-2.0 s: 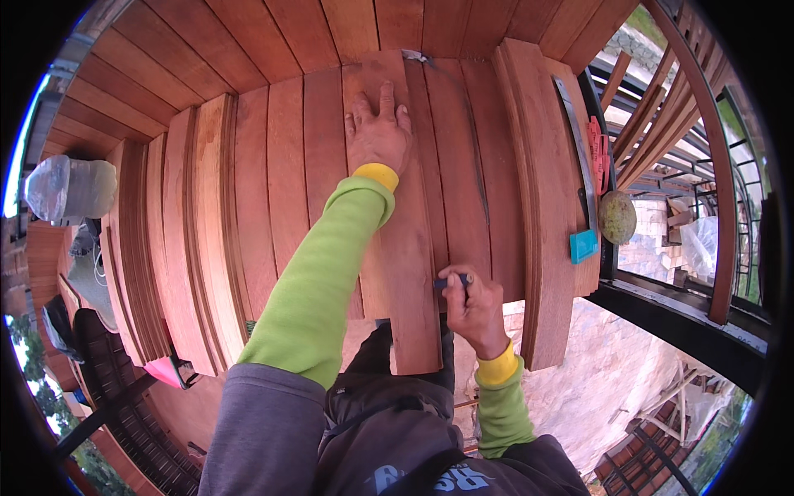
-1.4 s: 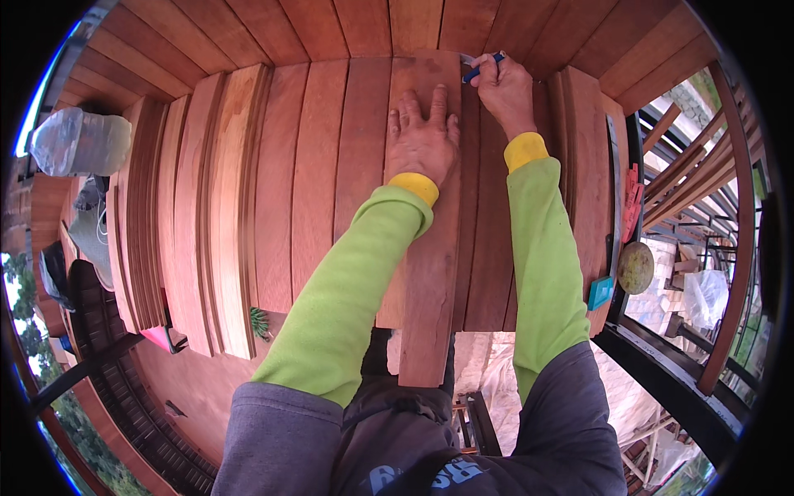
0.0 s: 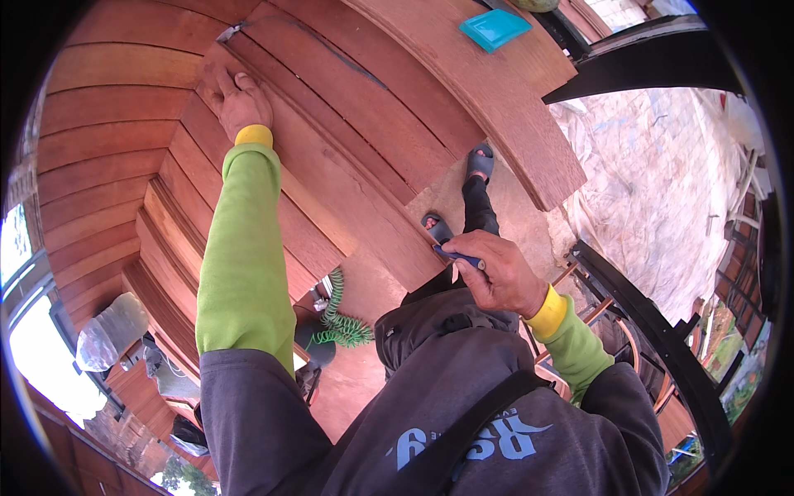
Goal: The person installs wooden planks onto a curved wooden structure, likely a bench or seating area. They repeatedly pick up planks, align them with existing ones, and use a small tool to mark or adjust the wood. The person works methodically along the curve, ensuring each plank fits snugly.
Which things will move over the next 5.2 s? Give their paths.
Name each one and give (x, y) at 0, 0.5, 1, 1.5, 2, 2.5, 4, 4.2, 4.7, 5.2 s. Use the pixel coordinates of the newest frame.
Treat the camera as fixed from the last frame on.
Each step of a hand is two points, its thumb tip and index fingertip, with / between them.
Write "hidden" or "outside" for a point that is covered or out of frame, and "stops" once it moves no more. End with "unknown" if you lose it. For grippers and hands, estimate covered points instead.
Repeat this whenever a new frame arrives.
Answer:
blue marking tool: (459, 258) (276, 62) (543, 303) (491, 250) (516, 230) (553, 393) (413, 230) (392, 223) (474, 238) (508, 230)
reddish-brown wooden plank: (329, 186) (342, 179) (344, 179) (304, 178) (300, 195) (260, 225) (353, 263) (320, 236) (339, 210) (374, 167)
lighter reddish wooden plank: hidden hidden hidden (331, 133) (353, 97) (387, 160) (262, 186) (265, 192) (312, 151) (317, 126)
left hand: (242, 74)/(221, 67) (247, 69)/(225, 63) (252, 64)/(218, 71) (245, 103)/(208, 110) (268, 165)/(230, 168) (328, 208)/(268, 203) (285, 313)/(238, 328) (288, 297)/(245, 316) (298, 186)/(259, 207) (294, 133)/(264, 160)
right hand: (460, 264)/(453, 248) (276, 77)/(287, 77) (547, 299)/(538, 298) (482, 248)/(476, 239) (478, 225)/(479, 238) (513, 391)/(513, 374) (390, 241)/(405, 222) (368, 232)/(392, 220) (453, 241)/(468, 238) (488, 228)/(500, 230)

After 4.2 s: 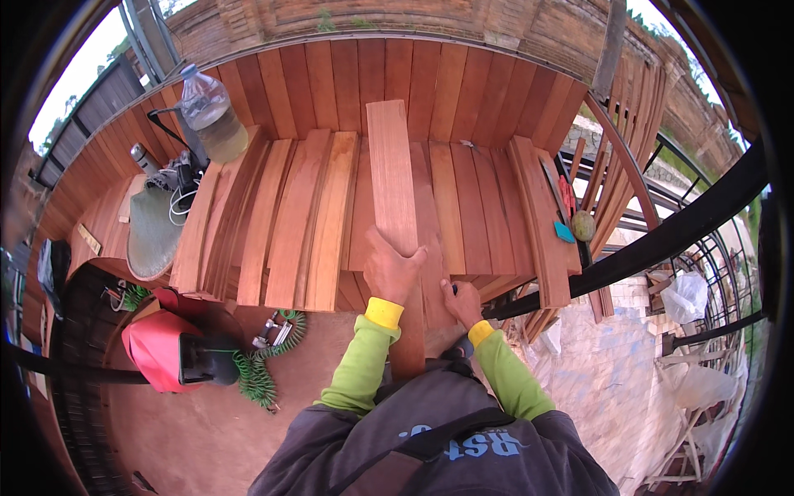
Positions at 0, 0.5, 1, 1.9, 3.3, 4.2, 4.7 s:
blue marking tool: (454, 289) (493, 325) (514, 328) (520, 332) (469, 297) (463, 324) (464, 321)
reddish-brown wooden plank: (431, 254) (474, 242) (506, 236) (509, 244) (452, 223) (453, 221) (450, 217)
lighter reddish wooden plank: (396, 217) (416, 233) (427, 226) (443, 226) hidden hidden hidden
left hand: (421, 247)/(376, 231) (437, 227)/(407, 214) (450, 209)/(427, 202) (445, 282)/(449, 297) (438, 258)/(439, 265) (438, 239)/(439, 245) (437, 241)/(424, 235)
right hand: (443, 280)/(450, 291) (484, 316)/(486, 326) (507, 318)/(508, 329) (514, 318)/(514, 336) (463, 285)/(462, 304) (456, 322)/(472, 295) (458, 318)/(473, 296)

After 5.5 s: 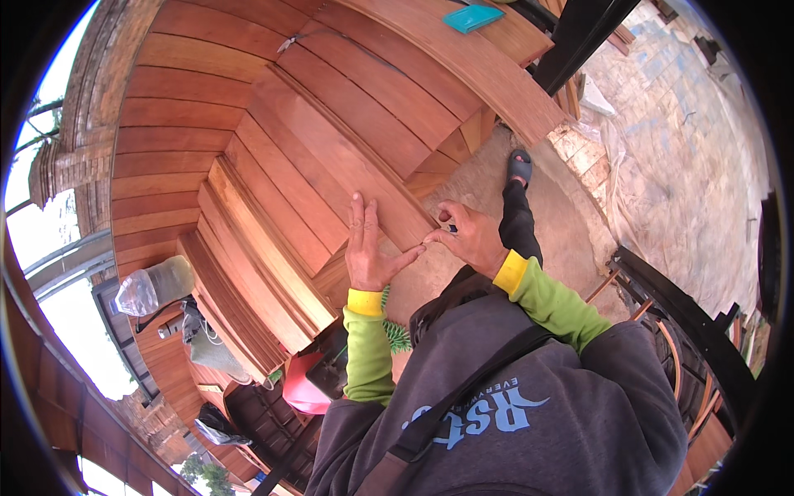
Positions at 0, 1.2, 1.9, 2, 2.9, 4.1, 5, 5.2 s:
blue marking tool: (449, 227) (446, 229) (442, 226) (441, 224) (453, 225) (278, 56) (335, 109) (275, 53)
reddish-brown wooden plank: (337, 155) (338, 154) (334, 152) (333, 153) (346, 145) (328, 141) (333, 150) (330, 144)
left hand: (419, 246)/(372, 199) (422, 244)/(375, 197) (420, 242)/(377, 196) (420, 242)/(377, 196) (322, 104)/(286, 108) (317, 107)/(284, 110) (307, 111)/(284, 109) (307, 112)/(285, 109)
right hand: (427, 239)/(444, 208) (431, 236)/(439, 222) (426, 226)/(433, 217) (425, 223)/(431, 218) (433, 223)/(444, 230) (269, 58)/(274, 61) (327, 112)/(337, 114) (270, 64)/(283, 66)

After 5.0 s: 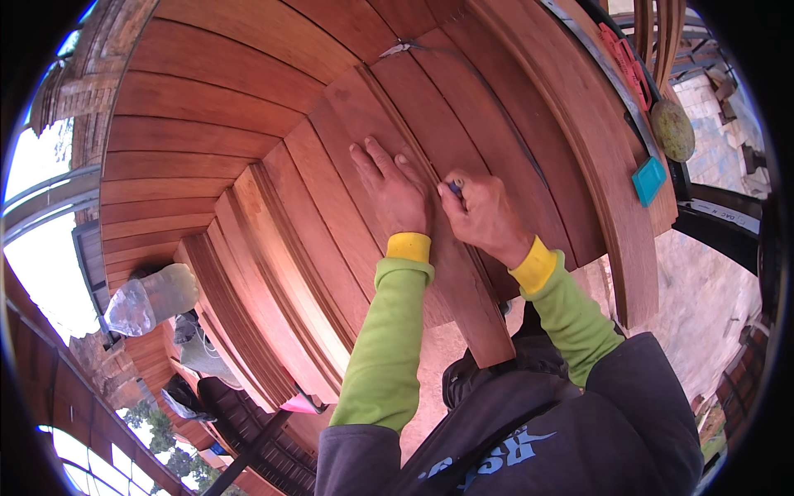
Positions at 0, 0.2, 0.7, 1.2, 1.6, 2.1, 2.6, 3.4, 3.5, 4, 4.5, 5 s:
blue marking tool: (454, 188) (375, 53) (412, 104) (526, 277) (507, 293) (372, 56) (399, 81) (365, 52) (362, 49) (510, 300) (521, 322) (511, 308)
reddish-brown wooden plank: (422, 223) (421, 214) (430, 220) (428, 228) (428, 225) (421, 210) (434, 213) (428, 217) (429, 216) (437, 228) (434, 234) (430, 224)
right hand: (443, 190)/(453, 195) (365, 67)/(380, 75) (401, 109)/(419, 121) (528, 288)/(523, 275) (502, 293)/(501, 284) (368, 54)/(372, 60) (393, 85)/(403, 99) (356, 50)/(365, 58) (354, 46)/(364, 52) (506, 298)/(508, 299) (518, 324)/(515, 312) (506, 309)/(506, 296)

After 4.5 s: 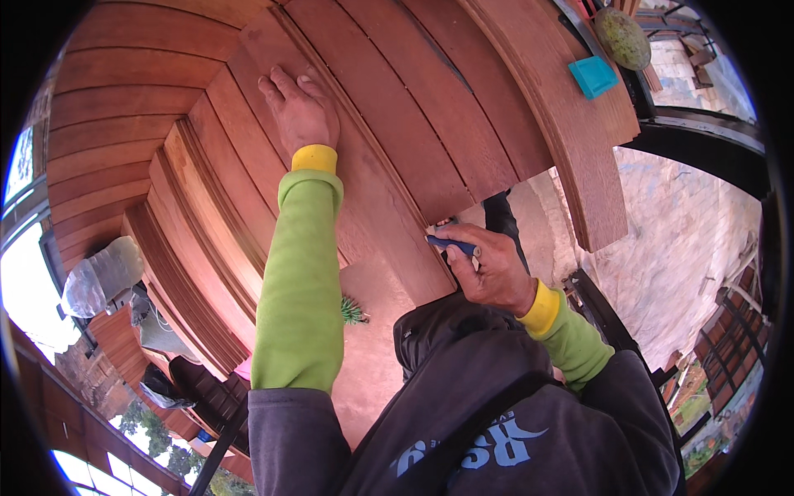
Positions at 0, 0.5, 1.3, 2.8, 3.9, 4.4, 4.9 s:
blue marking tool: (454, 246) (441, 230) hidden (521, 271) (551, 235) (439, 341) (404, 331)
reddish-brown wooden plank: (356, 164) (353, 155) (367, 150) (419, 154) (448, 56) stops
lighter reddish wooden plank: hidden hidden hidden (348, 157) (324, 212) (283, 338) (229, 331)
left hand: (303, 78)/(275, 69) (307, 80)/(276, 72) (312, 86)/(277, 79) (441, 142)/(385, 154) (421, 311)/(379, 297) (377, 390)/(344, 388) (304, 368)/(283, 367)
right hand: (452, 249)/(446, 234) (436, 232)/(433, 216) outside/(283, 3) (503, 280)/(510, 278) (534, 237)/(535, 239) (419, 342)/(425, 336) (387, 333)/(391, 329)

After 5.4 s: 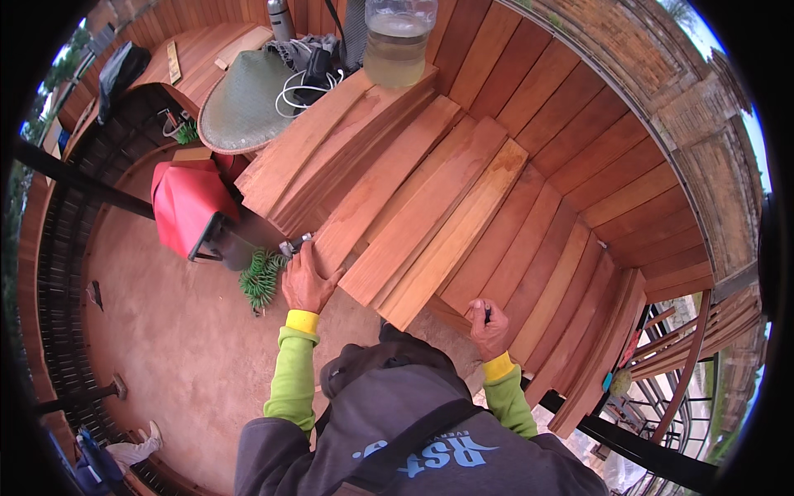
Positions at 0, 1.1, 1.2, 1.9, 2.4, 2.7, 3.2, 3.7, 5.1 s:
blue marking tool: (486, 314) (496, 275) (496, 276) (499, 274) (498, 276) (498, 276) (499, 276) (503, 277) (491, 275)
left hand: (338, 271)/(307, 243) (303, 257)/(298, 254) (299, 261)/(295, 258) (290, 244)/(295, 244) (291, 259)/(297, 255) (293, 257)/(293, 253) (330, 266)/(293, 247) (322, 265)/(287, 247) (311, 264)/(280, 248)
right hand: (477, 301)/(472, 305) (491, 269)/(492, 267) (491, 270)/(492, 268) (493, 270)/(493, 267) (493, 270)/(493, 268) (493, 270)/(493, 269) (494, 271)/(494, 269) (495, 272)/(495, 269) (487, 271)/(489, 266)

